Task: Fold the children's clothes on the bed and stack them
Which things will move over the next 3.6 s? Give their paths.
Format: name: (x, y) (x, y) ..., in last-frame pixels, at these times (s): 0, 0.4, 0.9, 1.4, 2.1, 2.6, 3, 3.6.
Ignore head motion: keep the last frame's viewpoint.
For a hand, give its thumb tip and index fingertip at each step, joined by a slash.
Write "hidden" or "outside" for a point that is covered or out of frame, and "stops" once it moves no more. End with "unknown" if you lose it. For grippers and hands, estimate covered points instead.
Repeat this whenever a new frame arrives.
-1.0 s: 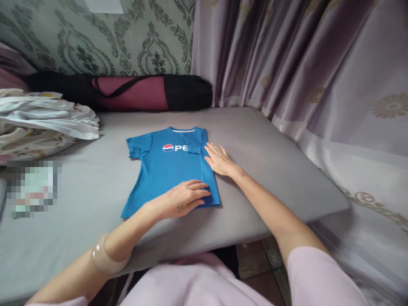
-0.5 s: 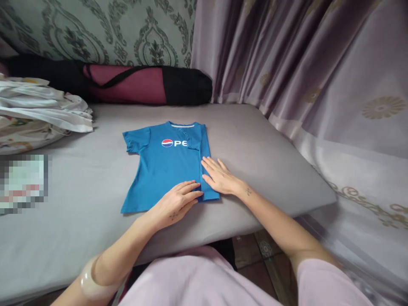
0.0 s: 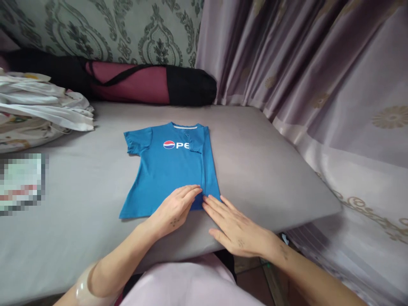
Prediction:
left hand: (193, 201)/(205, 192) (199, 208)/(210, 199) (198, 211)/(210, 199) (200, 212)/(208, 200) (198, 213)/(209, 200) (200, 215)/(211, 202) (193, 199)/(201, 188) (174, 180)/(178, 176)
right hand: (212, 228)/(201, 209) (206, 142)/(203, 137) (198, 134)/(203, 127) (191, 147)/(192, 148) (183, 139)/(186, 131) (196, 134)/(202, 128) (187, 139)/(189, 131) (198, 151)/(203, 141)

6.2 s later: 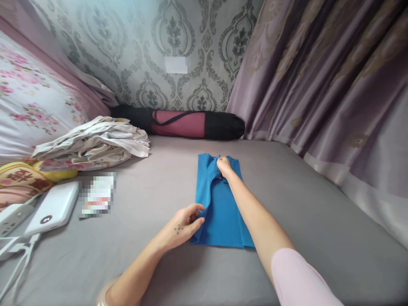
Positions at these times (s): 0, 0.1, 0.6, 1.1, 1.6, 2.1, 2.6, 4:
left hand: (206, 218)/(207, 213) (208, 221)/(209, 214) (209, 222)/(210, 222) (205, 221)/(210, 222) (206, 238)/(217, 222) (204, 239)/(218, 233) (207, 231)/(211, 233) (187, 197)/(185, 197)

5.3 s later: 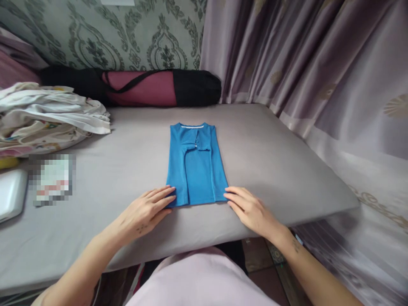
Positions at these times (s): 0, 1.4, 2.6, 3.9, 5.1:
blue Pepsi child's T-shirt: (196, 163) (196, 162) (195, 151) stops
left hand: (170, 210)/(179, 198) (165, 194)/(185, 182) (175, 158)/(174, 149) (192, 168)/(192, 157) (180, 168)/(175, 157)
right hand: (231, 203)/(220, 195) (225, 190)/(213, 174) (220, 157)/(214, 148) (201, 170)/(194, 160) (206, 163)/(201, 150)

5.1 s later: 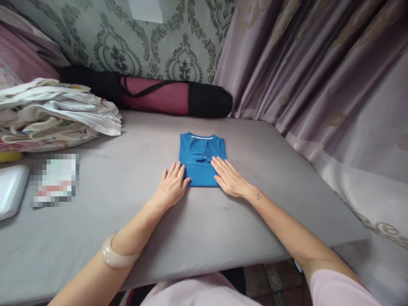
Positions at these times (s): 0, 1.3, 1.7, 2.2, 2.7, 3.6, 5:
blue Pepsi child's T-shirt: (202, 162) (202, 162) (202, 162) (202, 162) (202, 162) (205, 159) (210, 179)
left hand: (188, 179)/(184, 166) (181, 175)/(184, 166) (174, 170)/(178, 163) (173, 169)/(176, 162) (186, 178)/(188, 170) (191, 177)/(195, 174) (187, 183)/(181, 188)
right hand: (215, 177)/(211, 163) (194, 164)/(195, 156) (185, 167)/(187, 157) (175, 166)/(178, 156) (204, 163)/(206, 153) (212, 185)/(206, 170) (242, 188)/(238, 192)

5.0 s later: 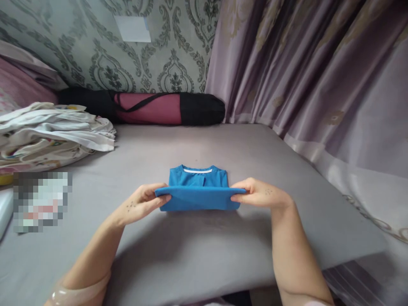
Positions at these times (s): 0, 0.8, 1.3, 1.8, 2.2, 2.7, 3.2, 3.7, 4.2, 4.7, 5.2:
left hand: (171, 198)/(167, 203) (178, 184)/(176, 173) (175, 181)/(180, 179) (172, 182)/(177, 178) (186, 182)/(188, 173) (191, 188)/(188, 174) (190, 189)/(178, 172) (179, 190)/(173, 177) (176, 190)/(173, 179) (172, 188)/(174, 180) (166, 186)/(172, 180)
right hand: (230, 200)/(229, 204) (221, 181)/(219, 180) (222, 175)/(221, 176) (223, 175)/(223, 178) (206, 174)/(202, 168) (196, 184)/(198, 171) (206, 180)/(211, 168) (214, 179)/(221, 169) (206, 180)/(211, 168) (189, 179)/(193, 167) (183, 181)/(186, 169)

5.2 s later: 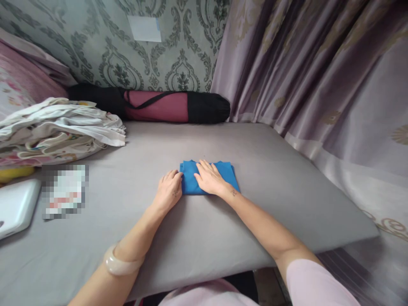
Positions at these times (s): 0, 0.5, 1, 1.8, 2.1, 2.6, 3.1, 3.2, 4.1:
blue Pepsi child's T-shirt: (208, 178) (208, 178) (208, 178) (208, 178) (208, 178) (209, 179) (211, 178) (212, 178) (212, 156)
left hand: (179, 179)/(183, 175) (176, 177)/(181, 174) (174, 177)/(178, 171) (193, 174)/(194, 171) (188, 164)/(185, 161) (188, 165)/(187, 164) (199, 165)/(193, 161) (198, 165)/(194, 161) (183, 162)/(188, 160)
right hand: (195, 175)/(196, 164) (187, 174)/(189, 164) (177, 178)/(181, 165) (219, 164)/(218, 159) (228, 163)/(226, 165) (227, 166)/(225, 164) (227, 168)/(224, 158) (229, 168)/(223, 161) (234, 165)/(230, 161)

